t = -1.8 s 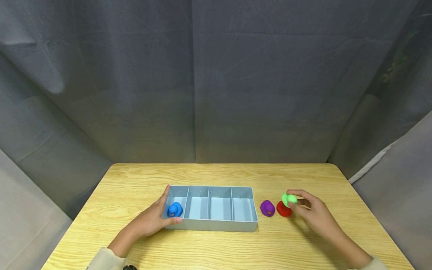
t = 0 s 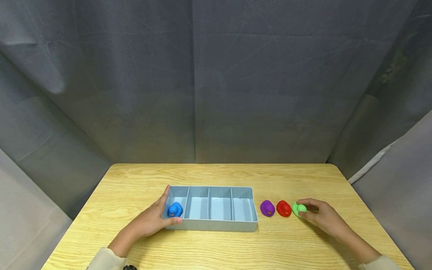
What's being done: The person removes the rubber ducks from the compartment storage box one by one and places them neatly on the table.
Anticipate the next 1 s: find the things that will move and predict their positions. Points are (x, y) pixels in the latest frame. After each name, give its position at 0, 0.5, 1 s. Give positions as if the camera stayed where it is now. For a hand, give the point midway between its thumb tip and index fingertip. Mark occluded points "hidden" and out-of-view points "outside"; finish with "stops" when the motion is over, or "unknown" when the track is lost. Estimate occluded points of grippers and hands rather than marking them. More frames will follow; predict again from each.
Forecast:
right hand: (300, 206) (301, 201) (299, 196)

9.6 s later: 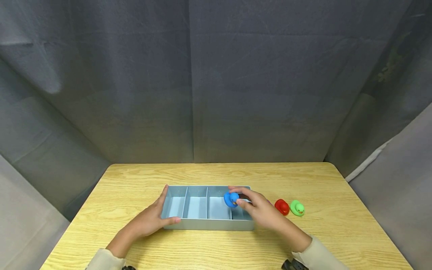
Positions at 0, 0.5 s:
blue rubber duck: (232, 200) (246, 200)
right hand: (237, 196) (252, 196)

